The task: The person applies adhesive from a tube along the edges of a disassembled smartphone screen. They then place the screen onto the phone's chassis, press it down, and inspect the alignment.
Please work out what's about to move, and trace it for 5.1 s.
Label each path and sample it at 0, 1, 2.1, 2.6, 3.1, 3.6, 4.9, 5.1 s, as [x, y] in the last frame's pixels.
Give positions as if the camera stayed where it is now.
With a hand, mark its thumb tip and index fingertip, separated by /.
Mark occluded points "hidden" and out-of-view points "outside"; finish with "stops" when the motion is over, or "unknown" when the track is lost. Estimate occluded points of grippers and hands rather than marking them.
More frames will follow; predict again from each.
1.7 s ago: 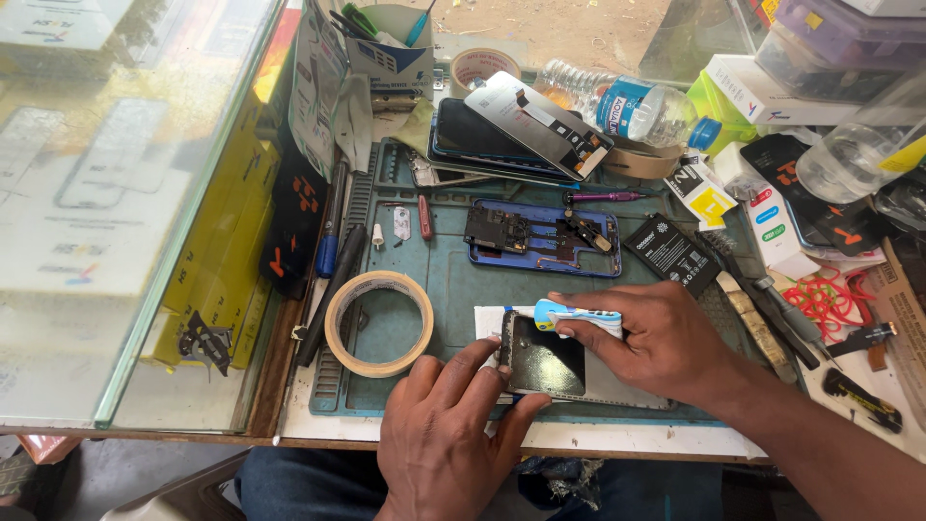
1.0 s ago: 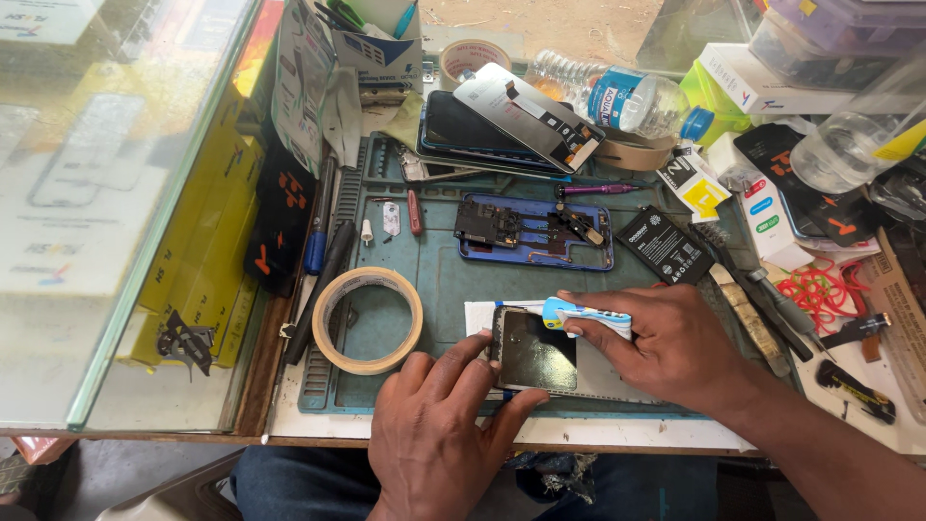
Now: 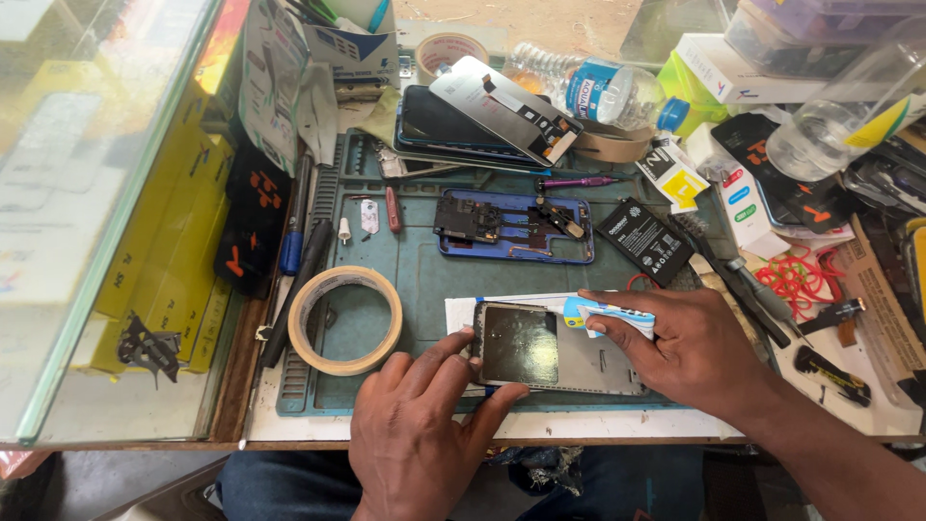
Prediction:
blue and white adhesive tube: [603, 316] [640, 319] [686, 322] [692, 324] [688, 331] [688, 340] [703, 337] [715, 318]
right hand: [598, 328]/[587, 296] [637, 327]/[625, 299] [679, 328]/[673, 311] [684, 327]/[681, 313] [671, 331]/[703, 358] [669, 338]/[696, 351] [693, 342]/[694, 329] [700, 321]/[713, 345]

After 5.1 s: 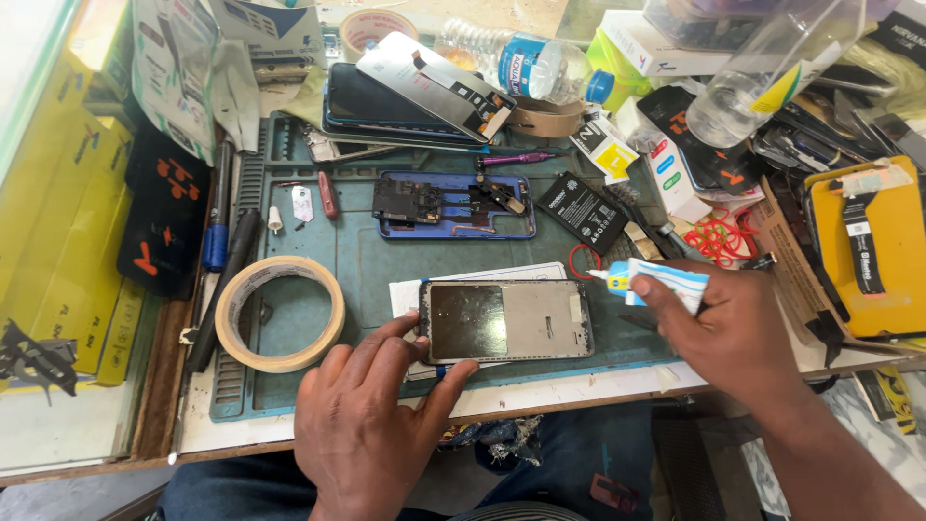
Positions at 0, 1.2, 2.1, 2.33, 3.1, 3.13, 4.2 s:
blue and white adhesive tube: [654, 285] [480, 332] [475, 338] [478, 337] [473, 340] stops
left hand: [465, 367]/[420, 357] [421, 380]/[388, 361] [421, 376]/[385, 353] stops
right hand: [641, 289]/[654, 312] [468, 340]/[464, 326] [463, 347]/[460, 326] [466, 343]/[461, 325] [459, 347]/[454, 326] [462, 347]/[457, 327] [463, 352]/[455, 337]

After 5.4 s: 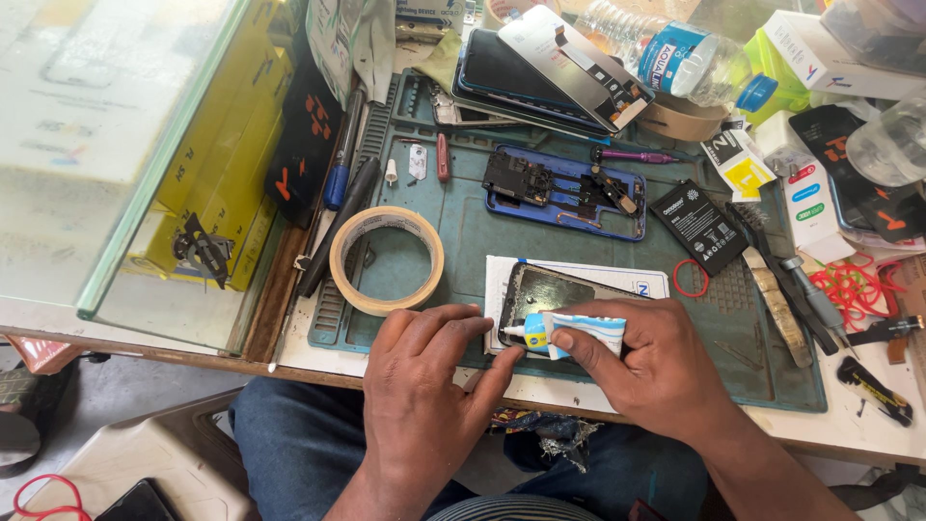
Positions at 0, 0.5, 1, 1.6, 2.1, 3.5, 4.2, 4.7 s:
blue and white adhesive tube: [570, 334] [574, 324] [568, 326] [567, 323] [573, 326] [628, 347] [662, 357] [684, 363]
left hand: [513, 355]/[483, 323] [511, 355]/[484, 313] [509, 353]/[487, 292] [511, 356]/[508, 322] [506, 356]/[509, 322] [541, 380]/[512, 321] stops
right hand: [558, 336]/[557, 323] [567, 333]/[560, 322] [557, 336]/[550, 328] [558, 332]/[548, 326] [566, 335]/[557, 322] [616, 352]/[613, 339] [654, 363]/[643, 348] [676, 369]/[666, 360]

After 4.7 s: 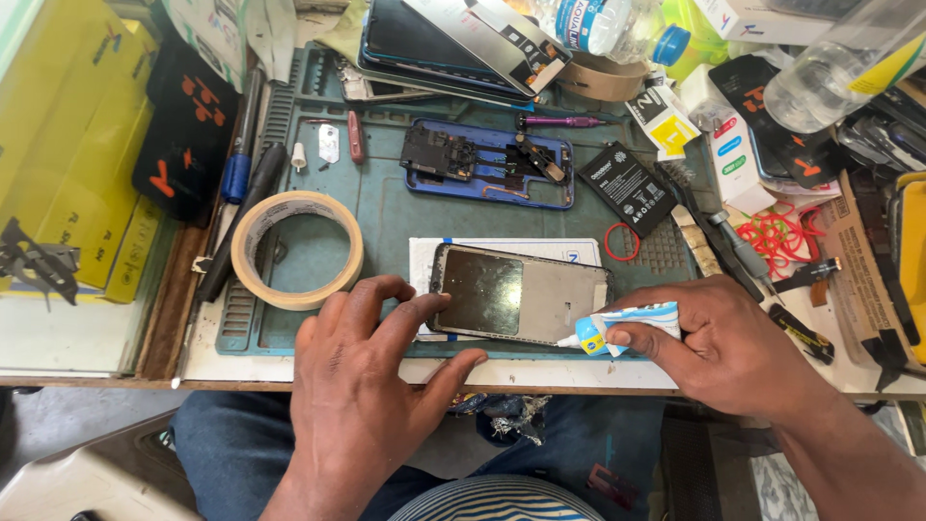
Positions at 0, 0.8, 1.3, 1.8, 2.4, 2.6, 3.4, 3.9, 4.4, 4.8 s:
blue and white adhesive tube: [624, 327] [660, 333] [671, 332] [681, 329] [685, 308] [672, 281] [673, 260] [655, 261] [638, 260] [645, 267]
black and grey phone chassis: [519, 297] [519, 297] [519, 297] [519, 297] [519, 297] [519, 291] [533, 261] [532, 263] stops
white paper with blue print: [505, 288] [505, 288] [505, 288] [505, 288] [505, 288] [504, 275] [512, 251] [510, 257] stops
left hand: [474, 358]/[439, 298] [473, 354]/[436, 295] [472, 354]/[435, 296] [472, 354]/[438, 296] [474, 370]/[435, 304] [484, 379]/[435, 302] [570, 404]/[562, 275] [574, 405]/[550, 277] [573, 403]/[547, 275] [570, 394]/[546, 274]
right hand: [615, 335]/[607, 326] [655, 343]/[640, 327] [667, 341]/[647, 319] [664, 336]/[646, 311] [692, 309]/[659, 292] [677, 279]/[642, 264] [659, 255]/[665, 238] [642, 254]/[657, 234] [629, 258]/[643, 235] [634, 262]/[648, 237]

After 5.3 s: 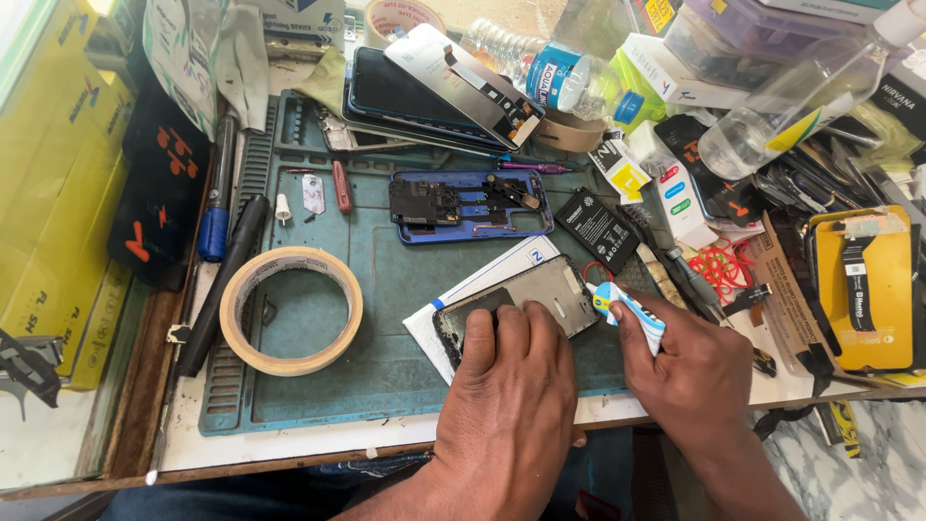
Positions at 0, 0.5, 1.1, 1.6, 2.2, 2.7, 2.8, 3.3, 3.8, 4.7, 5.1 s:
blue and white adhesive tube: [625, 313] [633, 322] [642, 333] [712, 348] [739, 345] [634, 424] [648, 405] [687, 366] [697, 376] [658, 412] [654, 411]
small white tube cap: [282, 208] [282, 208] [282, 208] [282, 208] [282, 208] [282, 208] [282, 208] [329, 208] [383, 207] [599, 374] [606, 375]
left hand: [562, 439]/[528, 328] [561, 433]/[528, 328] [558, 425]/[526, 322] [571, 439]/[536, 330] [536, 420]/[510, 331] [604, 468]/[582, 387] [521, 396]/[506, 354] [277, 190]/[271, 192] [393, 233]/[383, 202] [601, 370]/[600, 364] [606, 371]/[607, 368]
right hand: [620, 309]/[630, 289] [627, 318]/[634, 301] [634, 328]/[641, 315] [705, 344]/[690, 345] [720, 360]/[728, 333] [611, 440]/[633, 410] [624, 420]/[648, 391] [662, 382]/[676, 354] [671, 387]/[680, 359] [635, 423]/[634, 388] [631, 421]/[628, 388]

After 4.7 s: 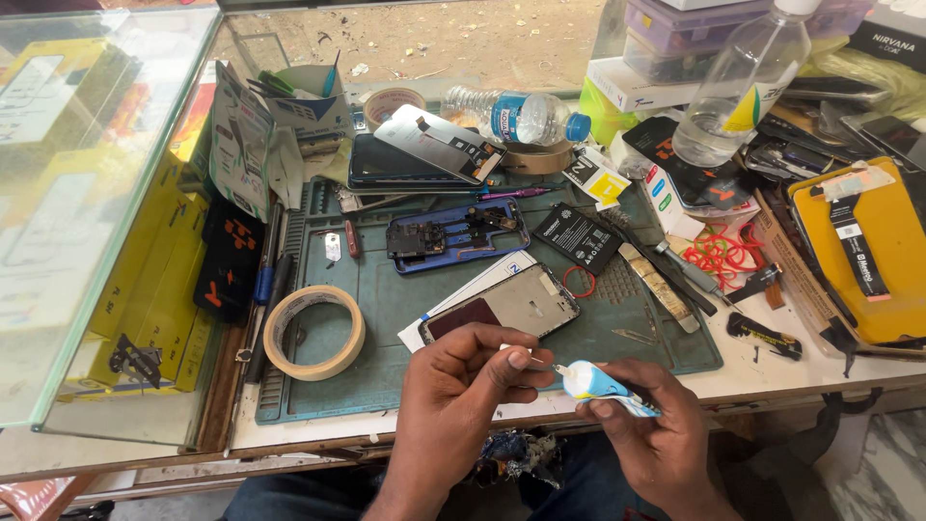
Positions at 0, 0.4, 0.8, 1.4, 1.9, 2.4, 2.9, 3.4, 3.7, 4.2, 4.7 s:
blue and white adhesive tube: [602, 386] [599, 386] [598, 384] [600, 385] [605, 401] [602, 407] [678, 212] [662, 247] [668, 232] stops
small white tube cap: [512, 352] [517, 351] [517, 351] [524, 357] [553, 386] [555, 406] [646, 199] [638, 204] stops
left hand: [516, 348]/[530, 346] [522, 349]/[537, 349] [524, 349]/[536, 349] [535, 359]/[539, 355] [565, 401]/[580, 364] [561, 411]/[560, 393] [457, 405]/[437, 359] [482, 416]/[405, 301] [473, 408]/[396, 307] [470, 429]/[392, 326] [446, 390]/[404, 339]
right hand: [603, 404]/[604, 372] [599, 402]/[599, 373] [599, 402]/[598, 370] [594, 400]/[601, 367] [594, 411]/[603, 374] [597, 421]/[587, 393] [680, 221]/[690, 202] [626, 238]/[634, 225] [551, 316]/[547, 260] [541, 358]/[464, 248] [538, 354]/[477, 249]

